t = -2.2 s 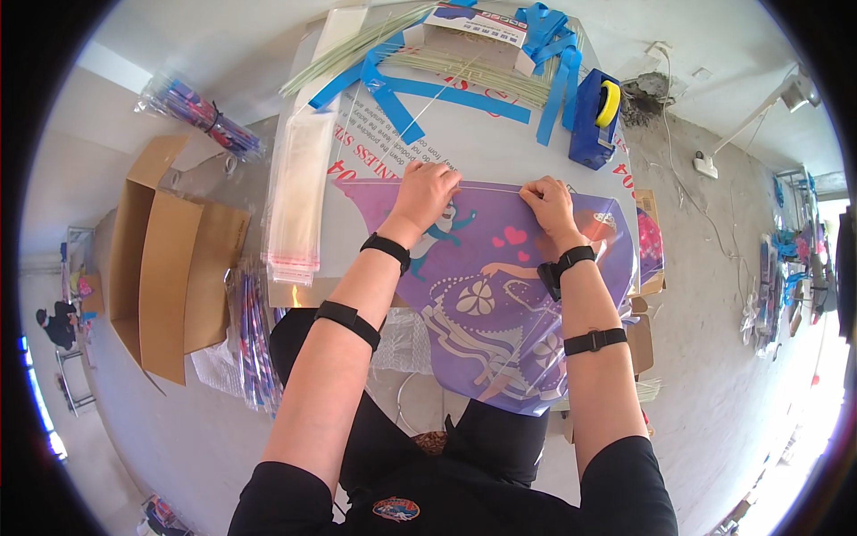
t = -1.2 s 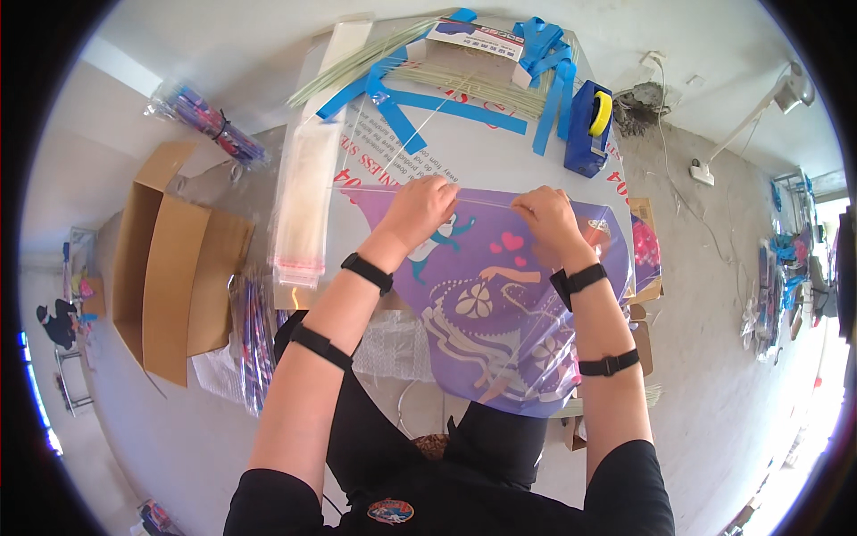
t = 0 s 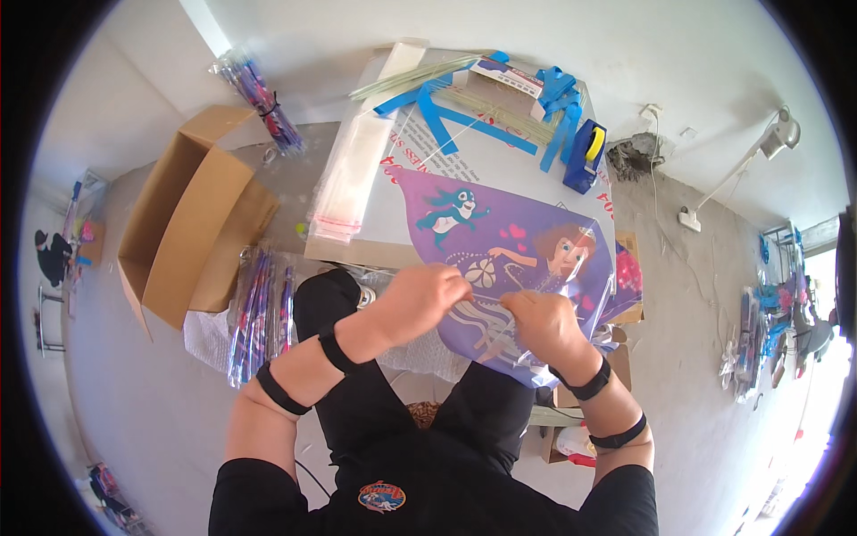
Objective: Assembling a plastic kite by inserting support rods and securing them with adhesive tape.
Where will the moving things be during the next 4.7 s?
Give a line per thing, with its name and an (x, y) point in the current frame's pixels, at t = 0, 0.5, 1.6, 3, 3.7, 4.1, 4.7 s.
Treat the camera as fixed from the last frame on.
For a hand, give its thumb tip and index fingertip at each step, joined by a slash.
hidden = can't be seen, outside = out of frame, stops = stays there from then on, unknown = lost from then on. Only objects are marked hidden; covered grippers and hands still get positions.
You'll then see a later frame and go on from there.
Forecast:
thin pale support rod: (477, 296) (472, 240) (478, 197) stops
left hand: (459, 303)/(461, 297) (462, 241)/(457, 239) (463, 200)/(463, 192) stops
right hand: (517, 315)/(506, 305) (519, 254)/(518, 248) (530, 216)/(533, 216) (528, 215)/(532, 214) (539, 216)/(544, 210) (539, 219)/(542, 217) (538, 216)/(540, 216)

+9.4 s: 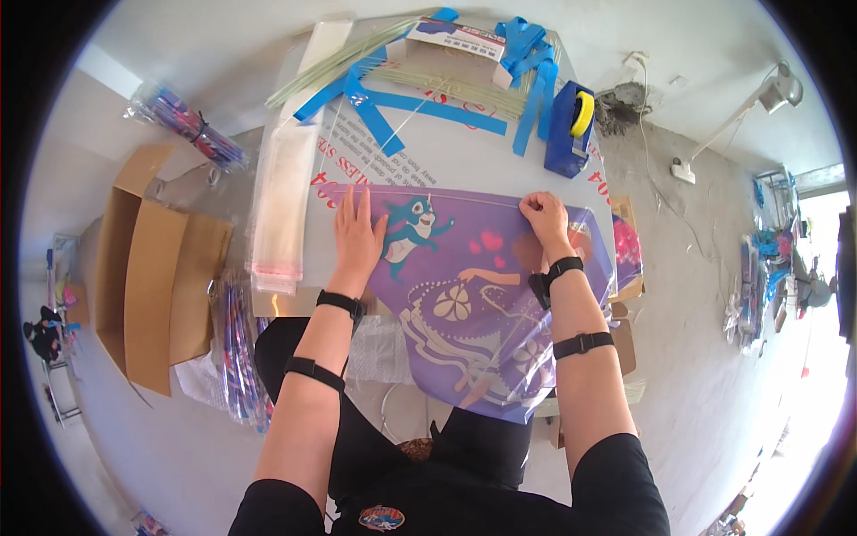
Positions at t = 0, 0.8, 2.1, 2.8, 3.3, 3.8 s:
thin pale support rod: (412, 113) (412, 113) (510, 246) (541, 267) (546, 260) (544, 253)
left hand: (383, 218)/(365, 191) (367, 247)/(344, 225) (420, 272)/(421, 266) (531, 294)/(528, 294) (537, 282)/(535, 283) (535, 283)/(534, 284)
right hand: (522, 207)/(525, 206) (548, 186)/(548, 184) (501, 260)/(503, 260) (587, 250)/(587, 252) (587, 177)/(589, 176) (568, 146)/(567, 149)

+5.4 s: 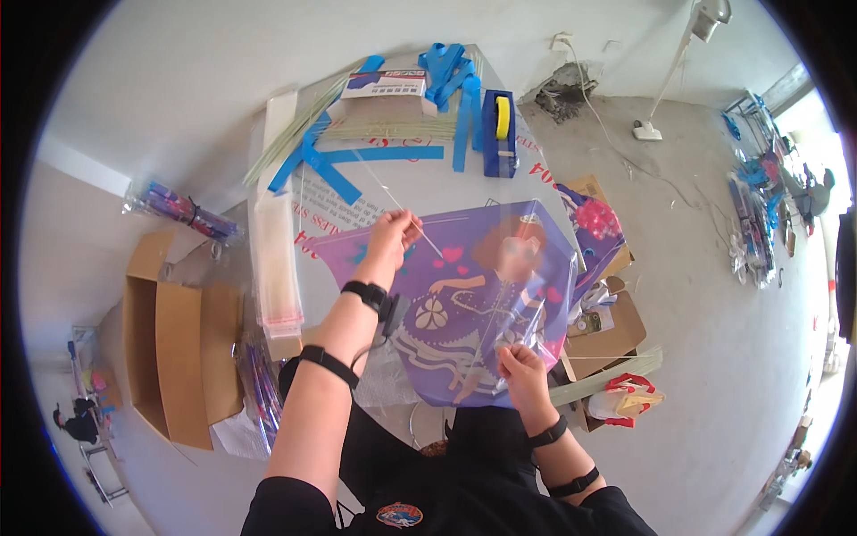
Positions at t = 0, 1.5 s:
thin pale support rod: (398, 204) (305, 229)
strip of clear adhesive tape: (505, 281) (509, 261)
left hand: (407, 210)/(409, 215) (318, 241)/(312, 237)
right hand: (504, 348)/(500, 353) (529, 305)/(530, 299)

